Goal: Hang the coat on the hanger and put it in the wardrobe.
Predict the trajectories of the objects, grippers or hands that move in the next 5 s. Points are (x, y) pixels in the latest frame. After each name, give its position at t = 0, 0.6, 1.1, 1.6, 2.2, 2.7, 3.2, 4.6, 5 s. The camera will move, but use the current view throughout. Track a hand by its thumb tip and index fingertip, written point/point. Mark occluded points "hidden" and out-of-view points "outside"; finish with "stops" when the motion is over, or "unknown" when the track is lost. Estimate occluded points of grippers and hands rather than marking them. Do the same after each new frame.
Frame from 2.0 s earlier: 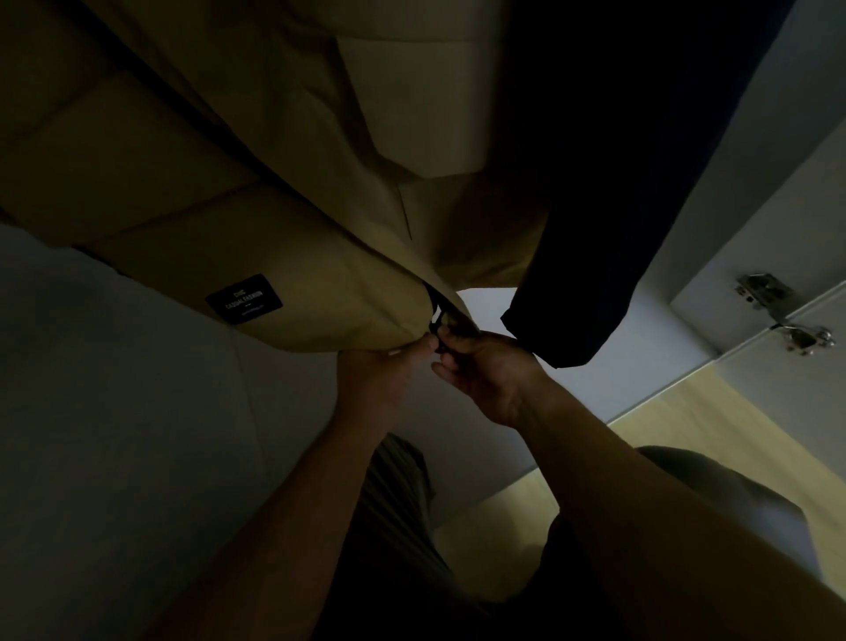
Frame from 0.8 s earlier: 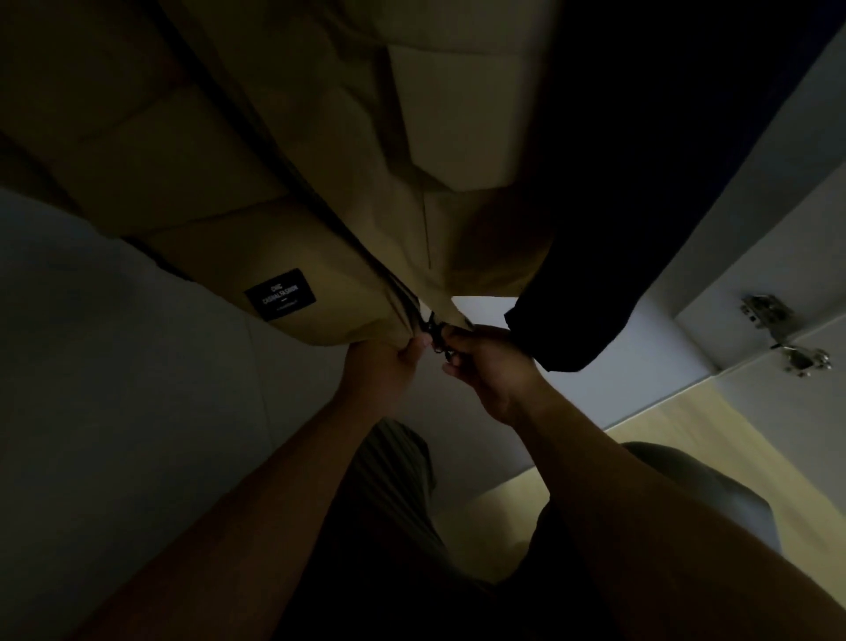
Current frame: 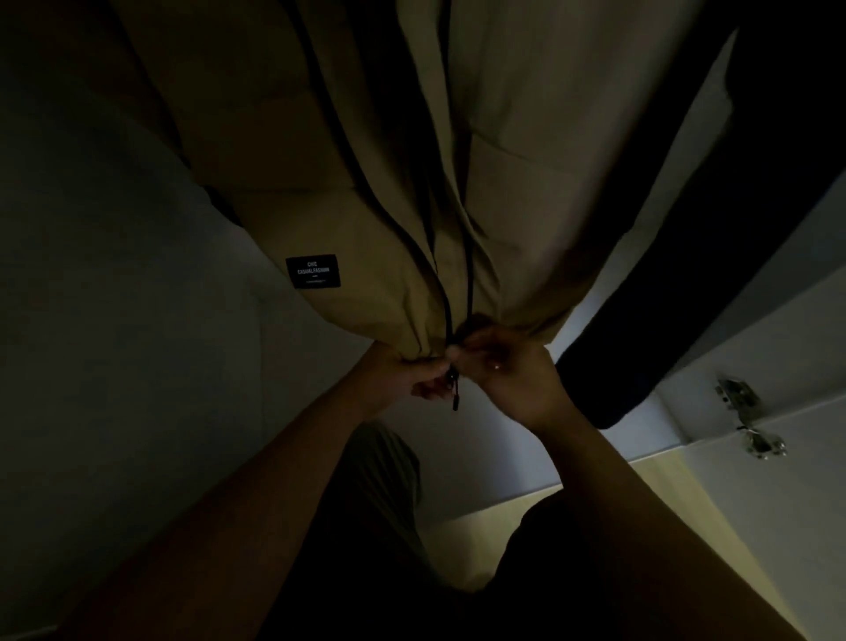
tan and black jacket: (423, 145) (410, 139) (415, 141) (406, 133) (416, 140) (415, 116) (438, 11) outside outside
left hand: (450, 368)/(451, 359) (431, 359)/(429, 365) (431, 367)/(430, 365) (430, 362)/(429, 354) (418, 368)/(413, 379) (424, 332)/(398, 351) (413, 283)/(397, 303) outside outside
right hand: (447, 350)/(456, 349) (445, 375)/(440, 376) (448, 362)/(444, 373) (435, 357)/(435, 368) (435, 328)/(425, 347) (430, 297)/(428, 319) (422, 200)/(412, 220) outside unknown

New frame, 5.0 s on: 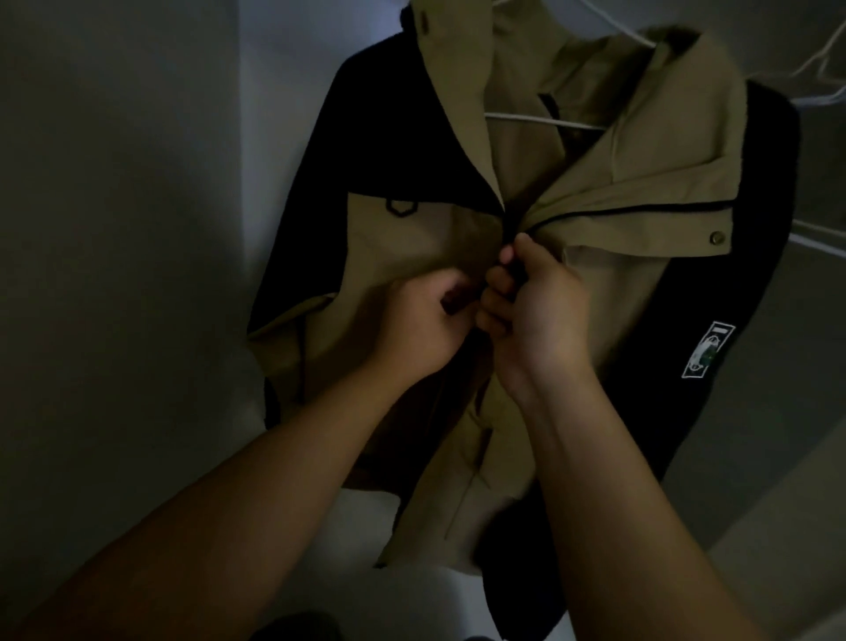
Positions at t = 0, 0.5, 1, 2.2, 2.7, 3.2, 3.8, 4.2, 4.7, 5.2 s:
tan and black jacket: (482, 344) (466, 357) (474, 347) (477, 331) (482, 315) (479, 320) (460, 304) (489, 295) (491, 270) (448, 260)
left hand: (482, 302)/(486, 299) (469, 295)/(471, 300) (489, 282)/(475, 263) (480, 248)/(472, 235) (500, 215)/(481, 201) (509, 167)/(484, 175) outside/(363, 52) outside/(472, 8) outside outside/(365, 24)
right hand: (518, 237)/(505, 258) (509, 201)/(492, 214) (523, 202)/(496, 243) (496, 208)/(507, 232) (540, 120)/(563, 148) (578, 13)/(602, 51) (664, 30)/(651, 115) outside/(678, 7) outside (666, 76)/(661, 146)

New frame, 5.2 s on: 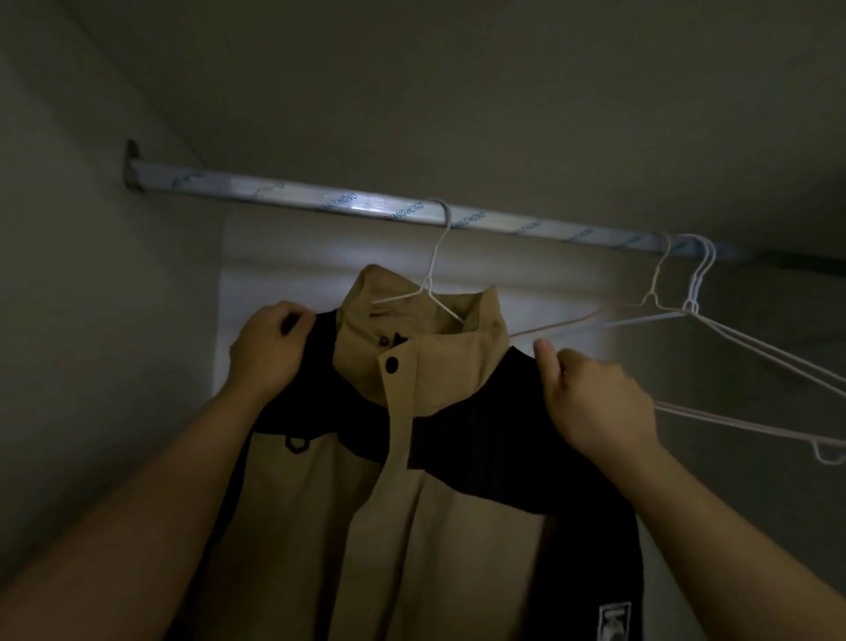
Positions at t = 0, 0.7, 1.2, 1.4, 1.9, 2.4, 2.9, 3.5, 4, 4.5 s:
tan and black jacket: (403, 515) (423, 527) (424, 528) (426, 525) (419, 517) (394, 532) (310, 556) (325, 552) (304, 542) (304, 530)
white wire hanger: (426, 296) (426, 296) (426, 296) (426, 296) (426, 296) (407, 295) (279, 245) (301, 285) stops
left hand: (305, 312)/(314, 323) (250, 345)/(251, 393) (317, 315)/(307, 360) (309, 313)/(288, 359) (330, 285)/(335, 326) (392, 247)/(399, 268) (288, 244)/(277, 271) (246, 338)/(287, 323) (249, 353)/(256, 354) (269, 374)/(264, 346)
right hand: (540, 343)/(561, 383) (568, 335)/(593, 364) (559, 344)/(585, 349) (563, 322)/(568, 340) (516, 350)/(534, 342) (486, 346)/(513, 377) (321, 350)/(343, 388) (383, 360)/(361, 291) (267, 378)/(283, 343) (280, 359)/(313, 359)

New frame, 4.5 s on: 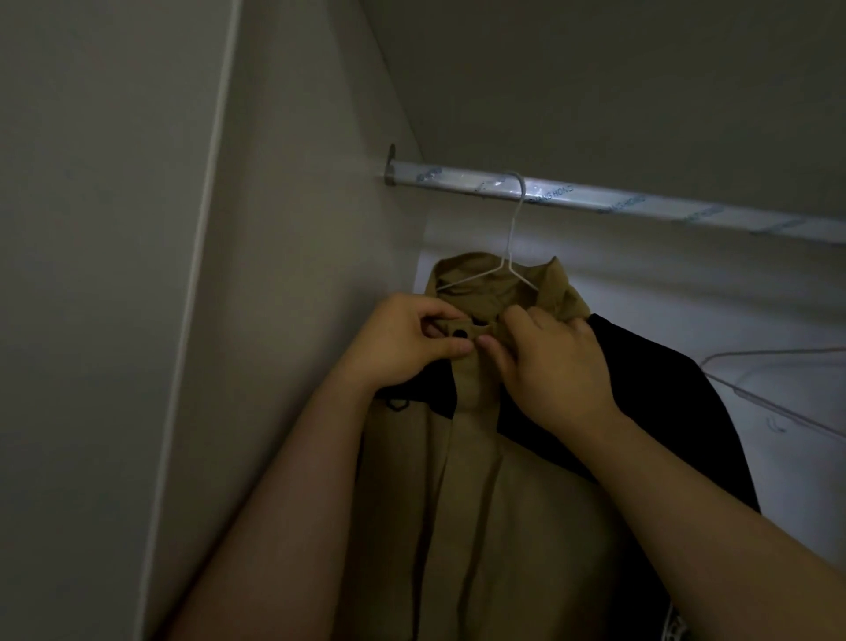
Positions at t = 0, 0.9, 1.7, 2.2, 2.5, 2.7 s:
tan and black jacket: (489, 489) (493, 509) (495, 552) (498, 560) (490, 567) (487, 571)
left hand: (472, 348)/(472, 323) (459, 346)/(429, 294) outside outside outside outside
right hand: (485, 336)/(512, 341) (497, 354)/(521, 322) outside outside outside outside

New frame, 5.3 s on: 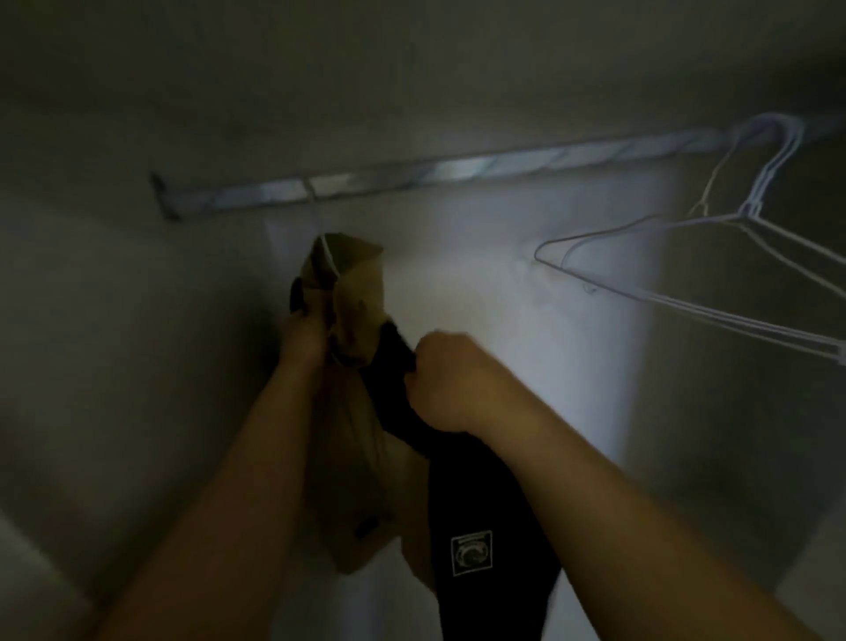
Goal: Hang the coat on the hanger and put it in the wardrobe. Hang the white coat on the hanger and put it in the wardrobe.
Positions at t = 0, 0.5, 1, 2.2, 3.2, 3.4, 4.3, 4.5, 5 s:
tan and black jacket: (410, 456) (394, 458) (420, 283) (420, 283) hidden hidden hidden hidden hidden
pink wire hanger: (687, 264) (687, 264) (775, 306) outside hidden hidden hidden hidden hidden
left hand: (315, 297)/(318, 308) (403, 242)/(398, 250) (817, 201)/(784, 229) outside unknown
right hand: (413, 368)/(426, 381) (492, 384)/(500, 395) outside unknown

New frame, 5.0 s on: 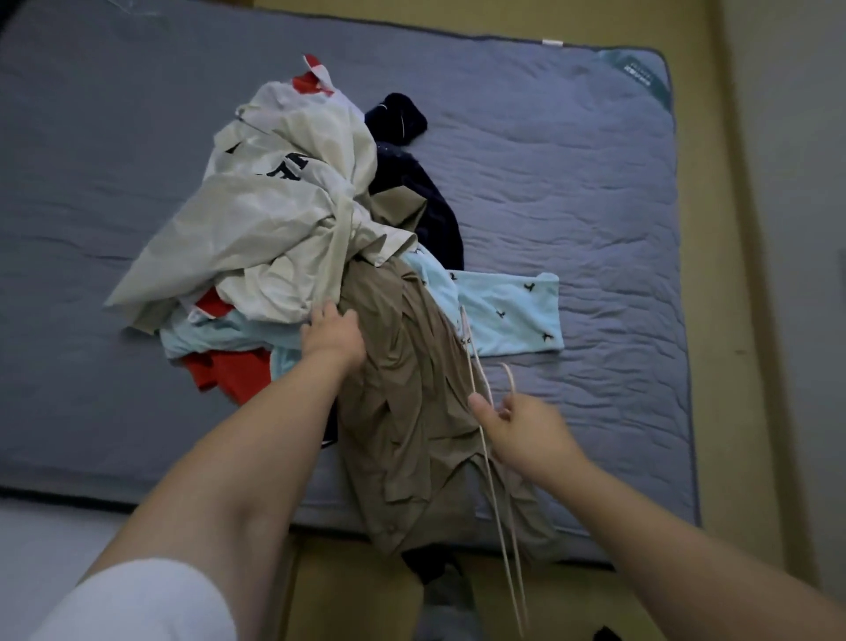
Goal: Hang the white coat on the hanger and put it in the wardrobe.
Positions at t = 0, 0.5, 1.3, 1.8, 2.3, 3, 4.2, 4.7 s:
pink wire hanger: (492, 443) (446, 372) (403, 341) hidden hidden hidden hidden hidden
white coat with dark lettering: (271, 211) (268, 219) (258, 251) outside outside outside hidden hidden
left hand: (351, 337)/(350, 316) (335, 310)/(311, 288) outside unknown
right hand: (472, 393)/(499, 431) (445, 365)/(453, 393) (442, 406)/(455, 453) unknown

